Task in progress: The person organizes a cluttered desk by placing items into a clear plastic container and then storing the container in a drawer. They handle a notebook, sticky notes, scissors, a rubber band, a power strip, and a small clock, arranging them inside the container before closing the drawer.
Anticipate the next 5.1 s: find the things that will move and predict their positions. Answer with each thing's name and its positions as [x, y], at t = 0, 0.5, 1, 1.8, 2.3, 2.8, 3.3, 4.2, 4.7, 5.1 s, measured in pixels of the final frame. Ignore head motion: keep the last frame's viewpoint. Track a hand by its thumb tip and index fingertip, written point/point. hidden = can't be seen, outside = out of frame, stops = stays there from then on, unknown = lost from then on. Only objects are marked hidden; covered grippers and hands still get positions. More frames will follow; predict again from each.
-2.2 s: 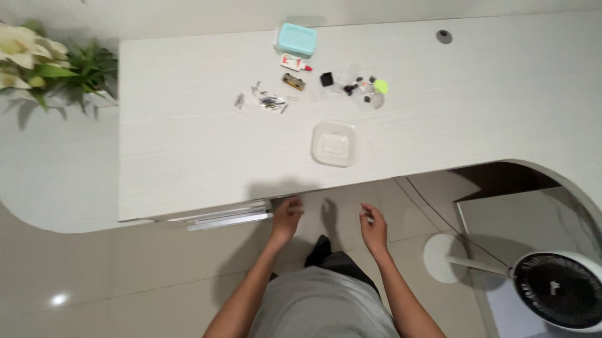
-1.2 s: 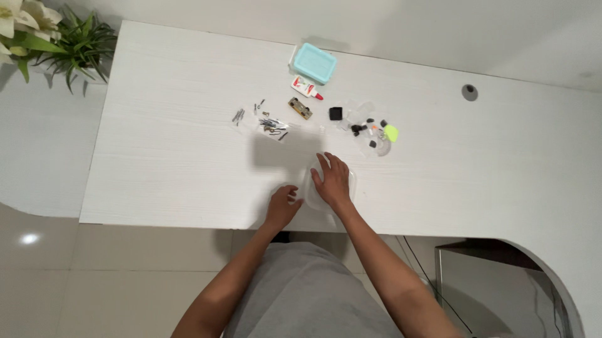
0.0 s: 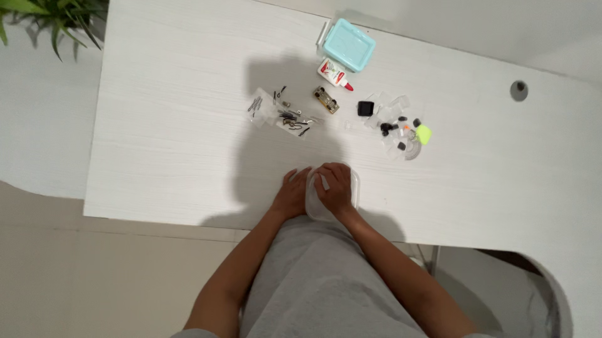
clear plastic container: [330, 196] [318, 195] [317, 175] stops
clear plastic lid: [332, 192] [327, 191] [374, 166] [366, 151] [380, 163] stops
small clear plastic piece: [348, 126] [348, 126] [348, 126] [348, 126] [348, 126] [351, 124] [313, 163] [318, 167] [318, 167] hidden
small clear plastic piece: hidden hidden hidden hidden hidden hidden hidden [384, 150] [381, 143] [319, 167]
left hand: [318, 205]/[314, 174] [311, 203]/[307, 170] [302, 204]/[295, 154] [291, 169]/[291, 158] [297, 173]/[293, 164] [298, 164]/[295, 158] [297, 167]/[297, 157] [296, 165]/[297, 156] [298, 166]/[298, 157] [307, 164]/[307, 154]
right hand: [316, 175]/[317, 172] [326, 180]/[327, 181] [407, 173]/[406, 172] [354, 186]/[356, 183] [345, 126]/[344, 117] [348, 126]/[351, 123] [312, 164]/[309, 160] [377, 163]/[382, 154] [379, 142]/[384, 141] [322, 170]/[320, 164]

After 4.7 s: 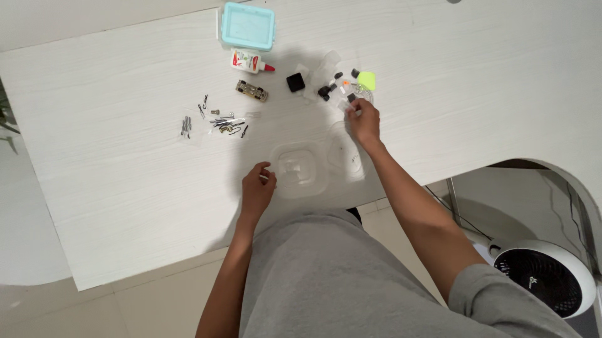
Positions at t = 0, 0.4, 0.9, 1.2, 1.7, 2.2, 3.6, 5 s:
clear plastic container: [299, 169] [299, 169] [299, 169] [299, 169] [299, 169] [299, 169] [313, 163] [309, 175]
small clear plastic piece: [351, 109] [297, 162] hidden hidden hidden hidden hidden hidden
small clear plastic piece: hidden hidden [348, 87] [336, 80] [337, 90] [311, 159] hidden hidden
left hand: [273, 174]/[270, 164] [282, 167]/[279, 157] [282, 169]/[280, 158] [281, 169]/[277, 158] [282, 167]/[280, 156] [285, 170]/[283, 158] [298, 162]/[301, 153] [281, 163]/[283, 152]
right hand: [348, 109]/[352, 105] [301, 165]/[297, 159] [335, 108]/[338, 96] [335, 91]/[336, 76] [336, 93]/[335, 90] [315, 153]/[310, 153] [342, 125]/[344, 121] [343, 140]/[342, 131]

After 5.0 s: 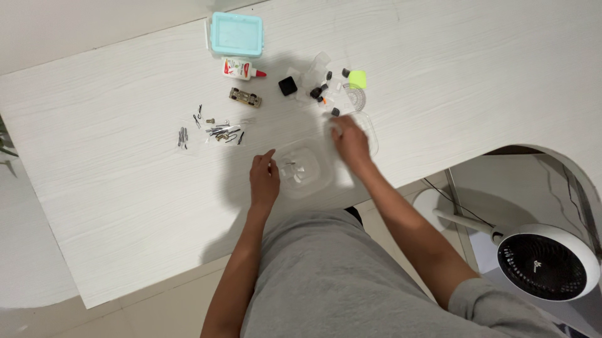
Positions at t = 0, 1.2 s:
right hand: [334, 132]/[332, 124] [332, 115]/[330, 112]

